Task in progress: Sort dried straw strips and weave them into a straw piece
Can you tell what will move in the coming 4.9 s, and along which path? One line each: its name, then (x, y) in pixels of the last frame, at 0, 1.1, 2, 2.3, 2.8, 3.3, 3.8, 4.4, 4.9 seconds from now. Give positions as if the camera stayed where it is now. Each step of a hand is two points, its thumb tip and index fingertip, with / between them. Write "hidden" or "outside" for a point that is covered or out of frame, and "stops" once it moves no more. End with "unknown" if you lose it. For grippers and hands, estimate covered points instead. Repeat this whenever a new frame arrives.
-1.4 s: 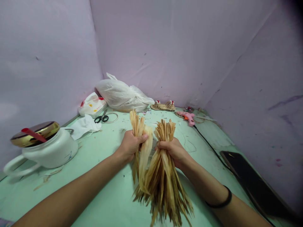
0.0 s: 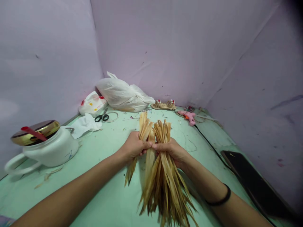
large bundle of thin straw strips: (164, 170) (181, 157) (164, 171) (168, 163) (163, 166) stops
small bunch of wide pale husk strips: (141, 144) (123, 129) (139, 142) (144, 138) (145, 148) (144, 148) (144, 146) (138, 142) (138, 144)
left hand: (154, 144)/(149, 145) (132, 124)/(134, 120) (158, 144)/(153, 140) (148, 127)/(153, 140) (161, 147)/(154, 148) (158, 142)/(155, 142) (156, 140)/(154, 136) (150, 138)/(142, 136) (152, 139)/(144, 140)
right hand: (153, 147)/(150, 142) (172, 136)/(171, 135) (156, 150)/(151, 143) (161, 138)/(163, 136) (157, 141)/(156, 137) (157, 141)/(156, 135) (157, 140)/(154, 135) (159, 140)/(156, 134) (158, 139)/(157, 133)

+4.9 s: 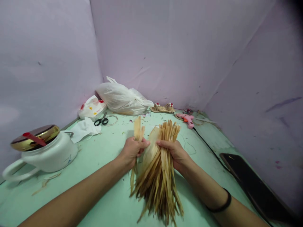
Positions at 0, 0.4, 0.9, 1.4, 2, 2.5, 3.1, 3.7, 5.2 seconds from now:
large bundle of thin straw strips: (163, 169) (161, 170) (166, 167) (163, 171) (165, 170) (211, 149) (166, 171) (165, 171) (162, 172)
small bunch of wide pale husk strips: (137, 148) (141, 146) (140, 147) (139, 148) (137, 146) (127, 137) (141, 147) (140, 149) (139, 148)
left hand: (151, 142)/(143, 143) (159, 149)/(154, 145) (150, 141)/(145, 142) (153, 145)/(147, 145) (151, 142)/(145, 140) (132, 129)/(132, 128) (154, 142)/(153, 146) (155, 145)/(150, 145) (154, 147)/(147, 151)
right hand: (157, 143)/(156, 137) (155, 143)/(153, 139) (159, 140)/(159, 138) (156, 147)/(152, 139) (159, 146)/(159, 142) (207, 126)/(203, 119) (156, 145)/(154, 140) (157, 146)/(155, 141) (153, 150)/(152, 142)

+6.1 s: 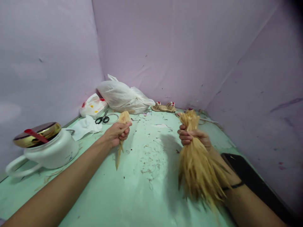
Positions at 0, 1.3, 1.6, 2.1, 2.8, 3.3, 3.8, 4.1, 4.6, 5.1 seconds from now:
large bundle of thin straw strips: (196, 158) (167, 167) (172, 161) (169, 165) (167, 168) (165, 170) (165, 170) (165, 170) (163, 165) (162, 165)
small bunch of wide pale husk strips: (123, 131) (147, 149) (141, 139) (146, 144) (144, 144) (144, 143) (145, 144) (144, 143) (144, 141) (147, 144)
left hand: (132, 124)/(129, 126) (157, 142)/(157, 150) (152, 139)/(150, 142) (161, 148)/(153, 149) (158, 146)/(154, 147) (158, 145)/(150, 146) (154, 143)/(148, 146) (154, 142)/(149, 145) (156, 145)/(151, 147) (155, 147)/(151, 150)
right hand: (189, 135)/(185, 128) (159, 140)/(161, 143) (167, 137)/(166, 136) (161, 139)/(162, 137) (159, 144)/(162, 144) (156, 143)/(161, 145) (158, 146)/(159, 144) (158, 145)/(159, 143) (156, 146)/(157, 142) (158, 148)/(156, 141)

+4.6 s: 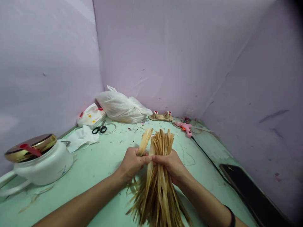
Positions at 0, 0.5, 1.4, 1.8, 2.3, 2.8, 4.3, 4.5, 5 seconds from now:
large bundle of thin straw strips: (160, 179) (158, 179) (164, 170) (161, 170) (164, 166) (165, 168) (161, 185) (161, 186) (160, 188)
small bunch of wide pale husk strips: (141, 153) (144, 156) (144, 154) (144, 153) (142, 155) (144, 158) (143, 166) stops
left hand: (153, 157)/(147, 160) (151, 160)/(148, 162) (158, 155)/(150, 159) (156, 153)/(150, 159) (148, 147)/(146, 155) (151, 152)/(148, 155) (154, 156)/(150, 153) stops
right hand: (153, 158)/(154, 154) (154, 160)/(152, 153) (158, 151)/(154, 150) (155, 152)/(154, 153) (160, 147)/(163, 149) (161, 144)/(162, 147) (153, 156)/(152, 152) (153, 158)/(151, 151) (152, 161)/(148, 152)

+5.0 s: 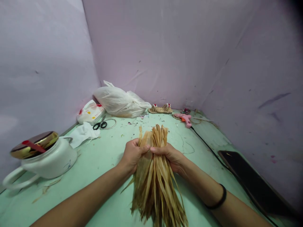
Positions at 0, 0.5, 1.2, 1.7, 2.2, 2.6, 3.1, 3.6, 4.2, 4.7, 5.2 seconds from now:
large bundle of thin straw strips: (160, 174) (160, 173) (195, 161) (161, 171) (161, 172) (161, 173) (160, 172) (165, 167) (163, 168) (158, 172) (158, 173)
small bunch of wide pale husk strips: (143, 158) (144, 157) (128, 138) (145, 153) (147, 152) (146, 154) (146, 155) (143, 147) (145, 150) (144, 153) (143, 155)
left hand: (154, 147)/(149, 143) (155, 148)/(150, 150) (134, 132)/(130, 133) (155, 146)/(151, 145) (152, 148)/(149, 146) (153, 151)/(145, 150) (154, 148)/(146, 151) (151, 144)/(144, 146) (151, 146)/(147, 145) (153, 151)/(147, 152) (155, 150)/(149, 153)
right hand: (152, 150)/(147, 143) (152, 151)/(150, 143) (185, 139)/(180, 133) (151, 150)/(150, 144) (152, 150)/(153, 146) (152, 149)/(148, 141) (151, 149)/(149, 142) (159, 145)/(159, 142) (156, 143)/(154, 141) (151, 150)/(150, 145) (151, 152)/(148, 146)

